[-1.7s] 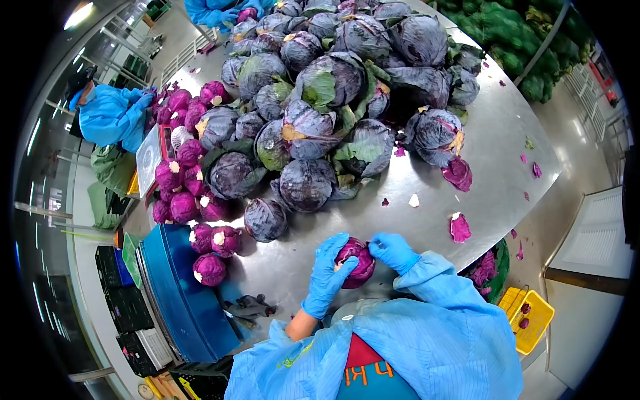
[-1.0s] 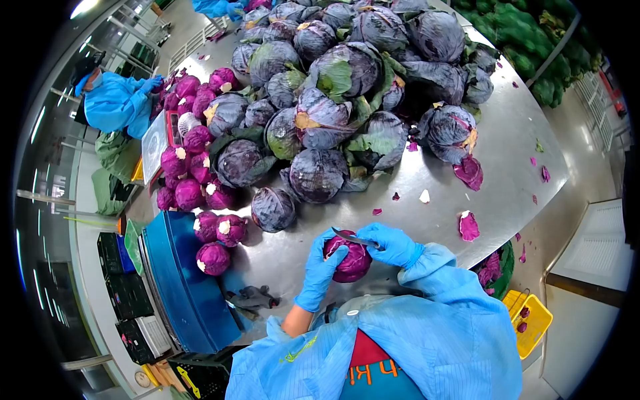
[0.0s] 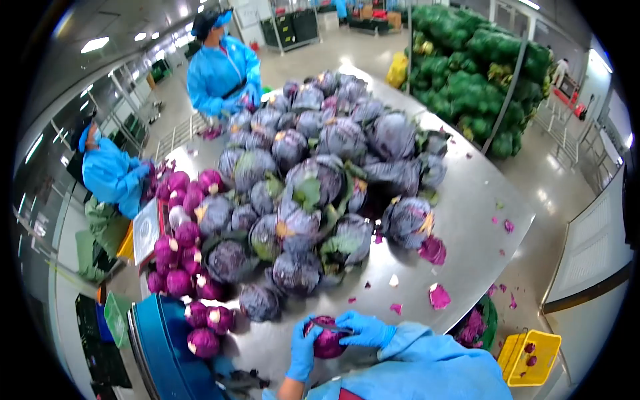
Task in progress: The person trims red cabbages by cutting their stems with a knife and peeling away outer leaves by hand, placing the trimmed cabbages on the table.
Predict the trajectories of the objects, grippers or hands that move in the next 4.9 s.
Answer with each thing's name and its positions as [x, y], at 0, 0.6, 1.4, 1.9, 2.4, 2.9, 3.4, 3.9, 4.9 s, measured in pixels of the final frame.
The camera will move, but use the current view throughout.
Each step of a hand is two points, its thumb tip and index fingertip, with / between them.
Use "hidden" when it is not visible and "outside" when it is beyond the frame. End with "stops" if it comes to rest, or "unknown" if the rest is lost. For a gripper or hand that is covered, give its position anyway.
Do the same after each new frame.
peeled red cabbage: [326, 337] [324, 336] [330, 337] [332, 340] [332, 342] [340, 343] [348, 346] [345, 344] [337, 328]
curved knife with wooden handle: [340, 329] [361, 334] [358, 323] [355, 317] [356, 318] [364, 323] [371, 332] [371, 330] [357, 315]
left hand: [320, 329]/[313, 318] [309, 325]/[308, 317] [326, 330]/[315, 321] [330, 332]/[321, 325] [327, 341]/[328, 334] [344, 340]/[335, 331] [358, 346]/[349, 333] [354, 344]/[344, 331] [323, 329]/[334, 316]
right hand: [341, 342]/[335, 327] [357, 340]/[361, 334] [338, 322]/[346, 324] [340, 323]/[348, 326] [344, 325]/[348, 328] [356, 331]/[360, 331] [367, 337]/[367, 334] [367, 336]/[369, 331] [356, 339]/[355, 319]

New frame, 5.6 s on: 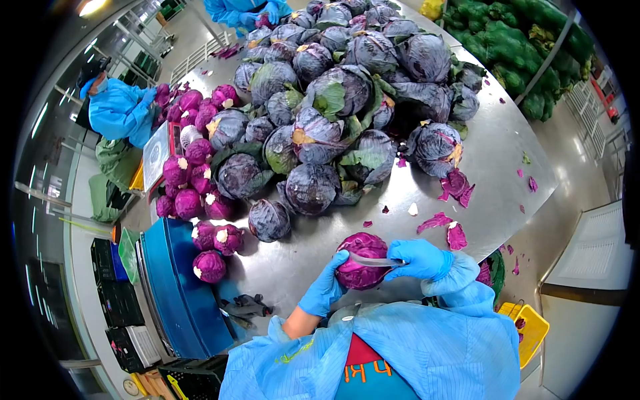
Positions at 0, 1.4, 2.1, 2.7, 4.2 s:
peeled red cabbage: [362, 261] [365, 268] [366, 276] [361, 256] [366, 258]
curved knife with wooden handle: [386, 262] [376, 242] [428, 188] [378, 236] hidden
left hand: [344, 252]/[357, 248] [356, 257]/[364, 251] [360, 279]/[365, 255] [366, 264]/[345, 236] [370, 265]/[359, 234]
right hand: [389, 281]/[392, 264] [375, 251]/[373, 237] [424, 200]/[433, 189] [368, 251]/[368, 234] [385, 252]/[379, 211]

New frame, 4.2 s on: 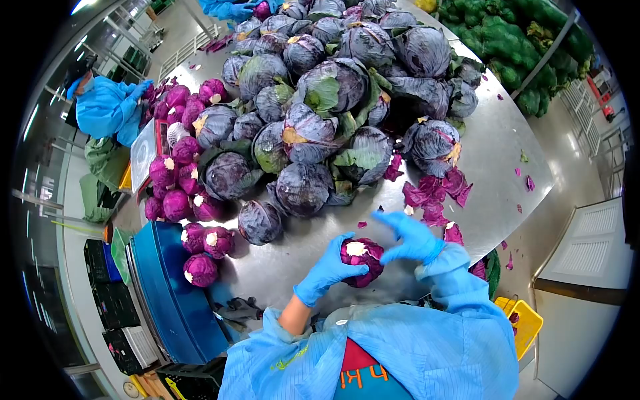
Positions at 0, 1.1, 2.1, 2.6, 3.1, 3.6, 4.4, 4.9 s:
peeled red cabbage: [361, 262] [323, 258] [351, 256] [364, 254] [362, 246] [361, 241] [358, 237] [355, 240]
curved knife with wooden handle: hidden hidden [401, 230] [385, 222] [382, 246] [372, 247] [364, 236] [378, 241]
purple cabbage leaf with white base: [453, 234] [470, 243] [478, 251] stops
left hand: [366, 269]/[353, 237] [303, 249]/[339, 240] [356, 277]/[335, 232] [361, 266]/[332, 225] [376, 267]/[344, 224] [375, 261]/[342, 222] [376, 254]/[339, 222] [379, 257]/[338, 221]
right hand: [382, 257]/[376, 214] [454, 230]/[458, 219] [408, 247]/[413, 230] [375, 245]/[376, 232] [382, 256]/[389, 252] [376, 255]/[381, 255] [368, 244]/[381, 247] [367, 245]/[379, 233]

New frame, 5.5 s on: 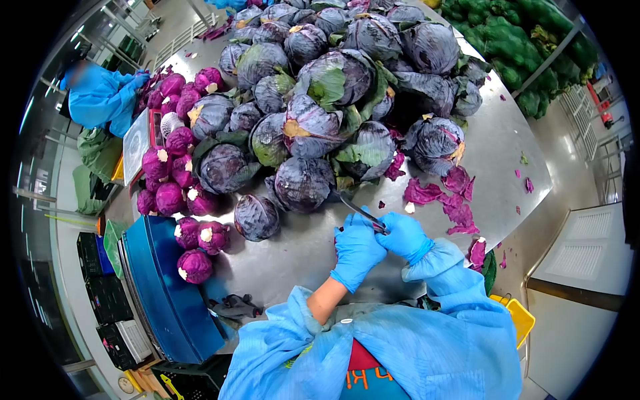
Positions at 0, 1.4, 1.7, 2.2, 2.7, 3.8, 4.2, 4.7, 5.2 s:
peeled red cabbage: [352, 240] [352, 250] [352, 251] [346, 254] [342, 254] [353, 242] [353, 242] [366, 232] [344, 250]
curved knife with wooden handle: [368, 216] [368, 221] [361, 231] [354, 239] [347, 247] [408, 262] [408, 262] [410, 239] [381, 225]
left hand: [383, 240]/[370, 215] [364, 260]/[352, 223] [363, 261]/[352, 226] [355, 272]/[342, 227] [350, 271]/[340, 223] [314, 365]/[311, 360] [310, 362]/[309, 358] [372, 232]/[336, 210] [340, 267]/[326, 233]
right hand: [376, 235]/[377, 229] [362, 242]/[365, 234] [364, 244]/[368, 238] [371, 250]/[371, 223] [359, 250]/[349, 233] [408, 338]/[404, 332] [414, 324]/[408, 316] [414, 251]/[417, 242] [377, 243]/[374, 229]

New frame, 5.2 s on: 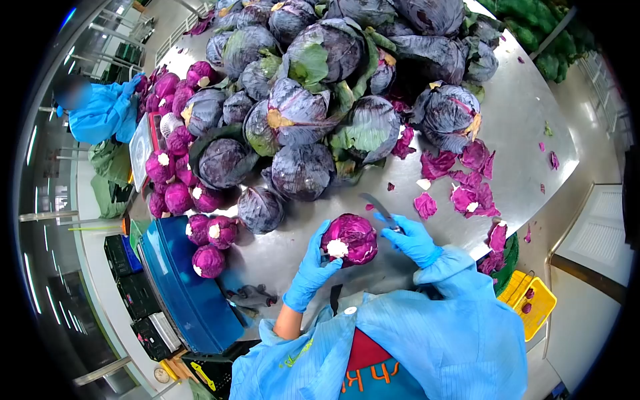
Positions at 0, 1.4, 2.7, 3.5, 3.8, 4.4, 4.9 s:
peeled red cabbage: [349, 240] [356, 248] [330, 243] [337, 236] [335, 233] [331, 249] [356, 242]
curved knife with wooden handle: [386, 215] hidden [386, 244] [345, 243] [353, 241] [458, 199] [445, 220]
large purple cabbage leaf: hidden hidden hidden hidden hidden [411, 248] [458, 239]
left hand: [343, 261]/[328, 224] [361, 264]/[349, 220] [331, 243]/[312, 224] [335, 224]/[319, 211] [333, 221]/[324, 210] [303, 238]/[327, 230] [351, 244]/[328, 216]
right hand: [383, 233]/[381, 217] [362, 260]/[356, 250] [390, 257]/[384, 249] [353, 256]/[350, 237] [364, 249]/[353, 244] [449, 219]/[453, 197] [429, 230]/[434, 215]

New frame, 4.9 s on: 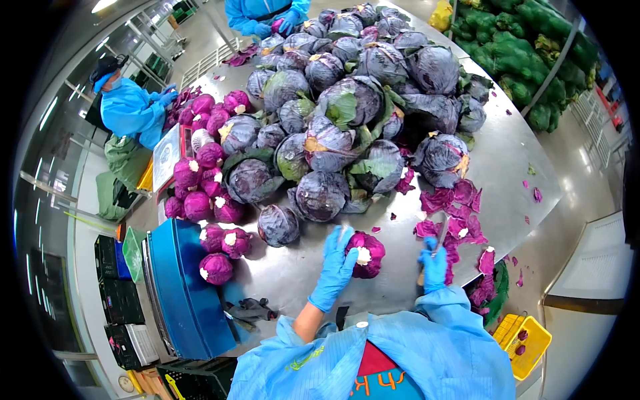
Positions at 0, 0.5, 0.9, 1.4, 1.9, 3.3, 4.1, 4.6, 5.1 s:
peeled red cabbage: [363, 255] [371, 256] [377, 251] [374, 253] [368, 255] [373, 261] [384, 251] [387, 254] [375, 254]
curved knife with wooden handle: [439, 242] [423, 251] [425, 237] [420, 247] [414, 240] [417, 248] [390, 263] [412, 225] [386, 266]
large purple cabbage leaf: [450, 262] [476, 281] stops
left hand: [360, 253]/[342, 230] [380, 273]/[356, 235] [387, 242]/[378, 233] [385, 260]/[368, 238] [381, 266]/[357, 233] [383, 276]/[353, 241] [398, 267]/[364, 230] [396, 270]/[375, 230] [385, 269]/[356, 234]
right hand: [425, 253]/[430, 241] [415, 262]/[423, 242] [418, 249]/[418, 234] [414, 259]/[413, 246] [407, 251]/[406, 237] [411, 257]/[407, 249] [394, 274]/[403, 275] [417, 233]/[416, 243] [391, 276]/[403, 279]

